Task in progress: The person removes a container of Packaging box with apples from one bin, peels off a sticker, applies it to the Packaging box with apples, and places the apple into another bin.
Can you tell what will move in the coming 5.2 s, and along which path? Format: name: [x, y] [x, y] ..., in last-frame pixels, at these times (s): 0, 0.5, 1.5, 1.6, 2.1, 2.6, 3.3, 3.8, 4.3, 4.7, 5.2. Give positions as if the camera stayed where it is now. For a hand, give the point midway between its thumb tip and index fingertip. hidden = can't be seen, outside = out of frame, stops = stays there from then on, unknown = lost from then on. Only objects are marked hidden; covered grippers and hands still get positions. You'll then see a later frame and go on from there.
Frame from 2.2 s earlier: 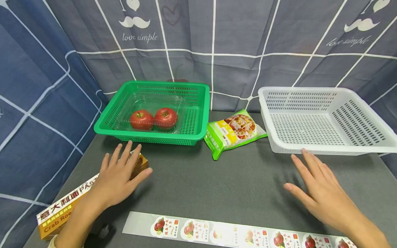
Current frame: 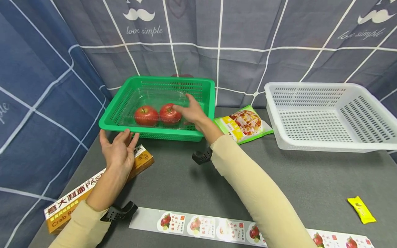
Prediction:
clear plastic box with two apples: [156, 110] [156, 110] [158, 94] [163, 95] [193, 116] [240, 153] [245, 179] [242, 176] stops
left hand: [111, 127] [109, 128] [110, 128] [110, 128] [111, 128] [110, 128] [109, 129] [110, 129] [110, 129] [116, 131] [157, 179]
right hand: [177, 99] [180, 104] [191, 87] [197, 87] [238, 107] [287, 148] [286, 171] [280, 169] stops

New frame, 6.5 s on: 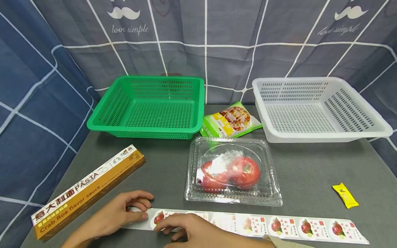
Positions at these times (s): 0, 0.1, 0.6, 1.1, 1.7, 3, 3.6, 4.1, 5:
left hand: [148, 208] [147, 209] [144, 212] [146, 223] [148, 212] [149, 205] [151, 208] stops
right hand: [157, 240] [151, 239] [150, 231] [151, 227] [155, 221] [156, 212] [157, 216] [159, 219] [160, 220]

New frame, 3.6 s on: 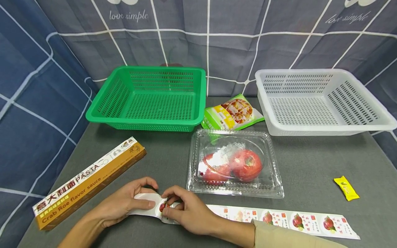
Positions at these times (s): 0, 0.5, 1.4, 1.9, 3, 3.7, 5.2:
apple label sticker: [167, 209] [168, 210] [170, 212] [173, 215] [186, 219] [233, 163] [233, 158]
long white strip of stickers: [241, 215] [240, 214] [240, 214] [240, 214] [249, 214] [246, 218] [246, 218]
right hand: [158, 208] [161, 211] [161, 213] [162, 216] [187, 216] [239, 159] [236, 149]

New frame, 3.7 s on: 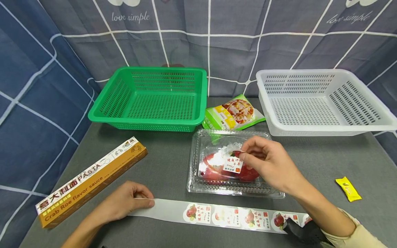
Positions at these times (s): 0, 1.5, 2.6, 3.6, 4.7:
left hand: [151, 204] [151, 205] [178, 177] [229, 159] [226, 171]
right hand: [240, 158] [237, 149] [238, 159] [238, 157] [235, 155]

